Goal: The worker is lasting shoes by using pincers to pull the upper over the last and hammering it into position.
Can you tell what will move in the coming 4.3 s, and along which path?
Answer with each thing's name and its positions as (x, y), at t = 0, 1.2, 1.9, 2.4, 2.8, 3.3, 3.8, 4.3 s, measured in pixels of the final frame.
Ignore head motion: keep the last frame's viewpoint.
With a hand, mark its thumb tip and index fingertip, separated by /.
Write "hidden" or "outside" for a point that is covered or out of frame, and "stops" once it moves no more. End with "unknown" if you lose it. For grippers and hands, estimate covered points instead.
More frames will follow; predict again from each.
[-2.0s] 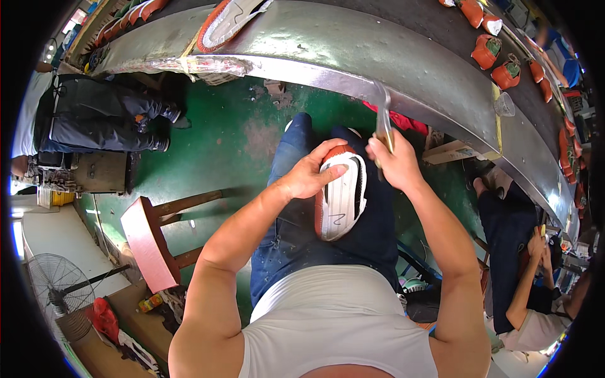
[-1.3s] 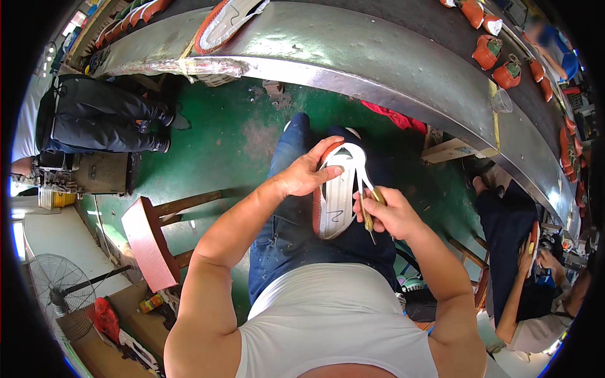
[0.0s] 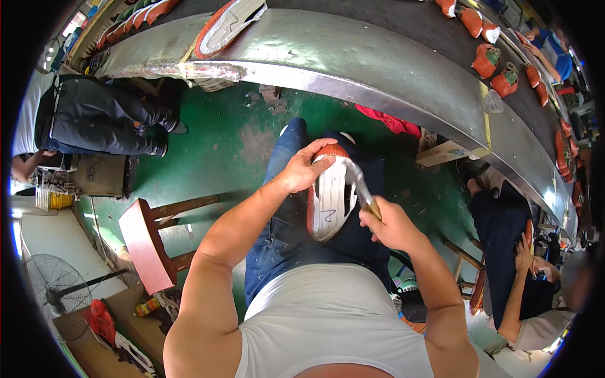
metal lasting pincers: (363, 191) (381, 173) (368, 219) (350, 215) (362, 190) (359, 186) (390, 210) (356, 199)
orange shoe on last, marked 2: (331, 193) (349, 188) (339, 196) (341, 188) (340, 188) (337, 194) (333, 167) (338, 192)
left hand: (334, 160)/(337, 143) (334, 197)/(322, 170) (325, 222)/(323, 183) (317, 186)/(319, 180) (334, 199)/(338, 174) (326, 215)/(313, 183) (344, 169)/(331, 137) (318, 173)/(333, 181)
right hand: (364, 210)/(366, 206) (361, 201)/(367, 185) (375, 233)/(371, 213) (367, 230)/(365, 209) (372, 209)/(377, 205) (365, 204)/(370, 207) (383, 228)/(383, 219) (370, 221)/(370, 198)

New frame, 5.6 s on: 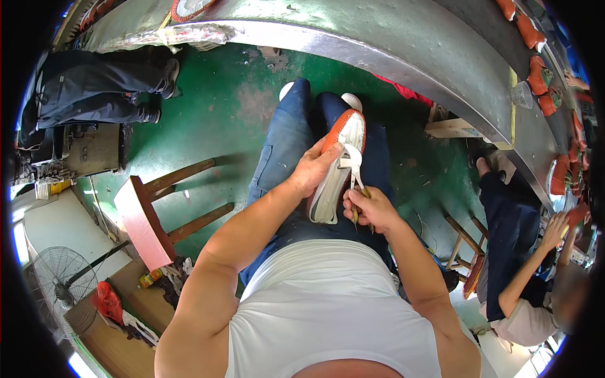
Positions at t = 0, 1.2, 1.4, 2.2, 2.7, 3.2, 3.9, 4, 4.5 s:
metal lasting pincers: (356, 178) (347, 192) (342, 191) (360, 217) (346, 195) (378, 183) (384, 171) (382, 171) (383, 165)
orange shoe on last, marked 2: (336, 166) (338, 173) (335, 175) (349, 175) (342, 171) (334, 157) outside outside outside
orange shoe on last, marked 2: (192, 8) (192, 8) (192, 8) (192, 8) (192, 8) (192, 8) (192, 8) (192, 8) (261, 57)
left hand: (340, 143)/(341, 135) (353, 153)/(350, 149) (344, 160)/(343, 152) (338, 194)/(323, 156) (332, 198)/(315, 157) (309, 188)/(309, 139) outside outside (276, 10)/outside
right hand: (350, 192)/(347, 201) (374, 207)/(371, 192) (367, 199)/(368, 194) (371, 234)/(375, 228) (355, 207)/(365, 203) (382, 185)/(370, 194) (387, 178)/(372, 190) (388, 177)/(372, 188) (369, 185)/(375, 180)

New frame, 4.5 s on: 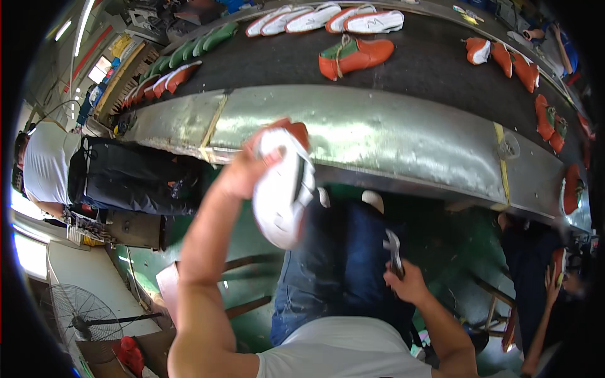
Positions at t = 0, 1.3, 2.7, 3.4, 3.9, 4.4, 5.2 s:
metal lasting pincers: (394, 255) (360, 268) (382, 278) (368, 289) (367, 281) (366, 261) (373, 243)
orange shoe on last, marked 2: (282, 184) (339, 268) (358, 264) (372, 262) (366, 263) (362, 257) (359, 260)
left hand: (285, 154)/(289, 125) (335, 245)/(338, 224) (332, 283)/(340, 247) (355, 294)/(351, 254) (341, 264)/(355, 252) (341, 256)/(343, 243) (345, 269)/(335, 247)
right hand: (383, 275)/(389, 269) (355, 277)/(355, 277) (370, 278)/(371, 268) (386, 298)/(386, 289) (384, 299)/(388, 291) (379, 275)/(380, 259) (375, 253)/(385, 251)

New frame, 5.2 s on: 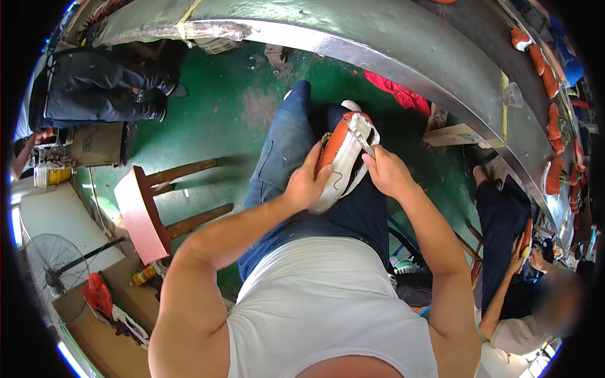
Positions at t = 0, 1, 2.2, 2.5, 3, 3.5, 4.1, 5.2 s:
metal lasting pincers: (363, 143) (379, 182) (364, 143) (370, 150) (351, 194) (361, 206) (375, 233) (475, 88)
left hand: (329, 166)/(318, 141) (344, 110)/(355, 120) (354, 148)/(345, 140) (353, 155)/(343, 144) (352, 153)/(344, 145) (347, 179)/(334, 144) (337, 193)/(318, 157) (317, 144)/(347, 145)
right hand: (365, 153)/(374, 154) (386, 202)/(386, 189) (375, 154)/(380, 162) (375, 164)/(384, 174) (365, 211)/(368, 200) (375, 223)/(379, 217) (383, 246)/(386, 240) (472, 112)/(483, 101)

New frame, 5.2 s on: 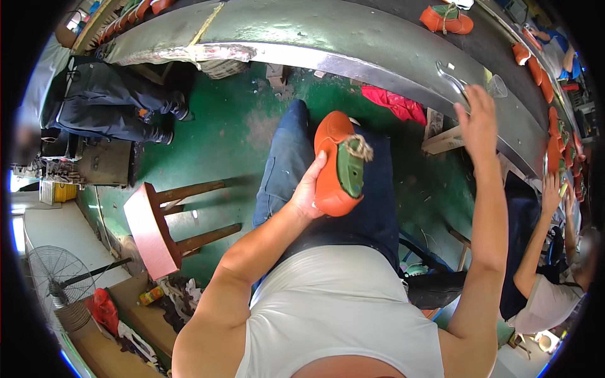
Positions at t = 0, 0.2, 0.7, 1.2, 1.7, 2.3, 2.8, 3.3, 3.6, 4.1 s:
orange shoe on last, marked 2: (338, 163) (340, 163) (341, 166) (359, 137) (440, 10) (451, 24) stops
orange shoe on last, white insole: hidden hidden hidden hidden outside outside outside outside outside (225, 28)
left hand: (320, 151)/(347, 151) (319, 146)/(349, 149) (324, 159)/(354, 157) (337, 149)/(366, 135) unknown
right hand: (455, 106)/(464, 94) (388, 173)/(389, 148) (352, 217)/(363, 197) (387, 185)/(391, 135) (419, 5)/(437, 5) (412, 25)/(416, 22) (408, 32)/(412, 25) (403, 30)/(407, 22) (402, 27)/(409, 22) (457, 115)/(473, 98)

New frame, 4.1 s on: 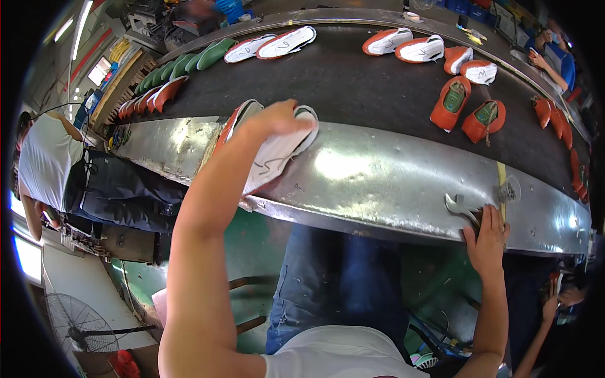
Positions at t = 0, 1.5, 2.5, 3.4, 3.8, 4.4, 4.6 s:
metal lasting pincers: (468, 212) (363, 297) (383, 262) (382, 276) (386, 278) (368, 312) (363, 316)
orange shoe on last, marked 5: (281, 151) (341, 316) (347, 302) (351, 307) (352, 306) (361, 304) (357, 299)
left hand: (311, 127)/(293, 106) (347, 281)/(350, 257) (355, 264)/(357, 247) (340, 305)/(349, 282) (339, 299)/(340, 294) (355, 315)/(341, 288) (339, 285)/(345, 285)
right hand: (470, 230)/(488, 207) (379, 314)/(383, 301) (376, 274)/(371, 268) (377, 295)/(383, 285) (379, 296)/(385, 286) (389, 320)/(386, 305) (380, 328)/(382, 315)

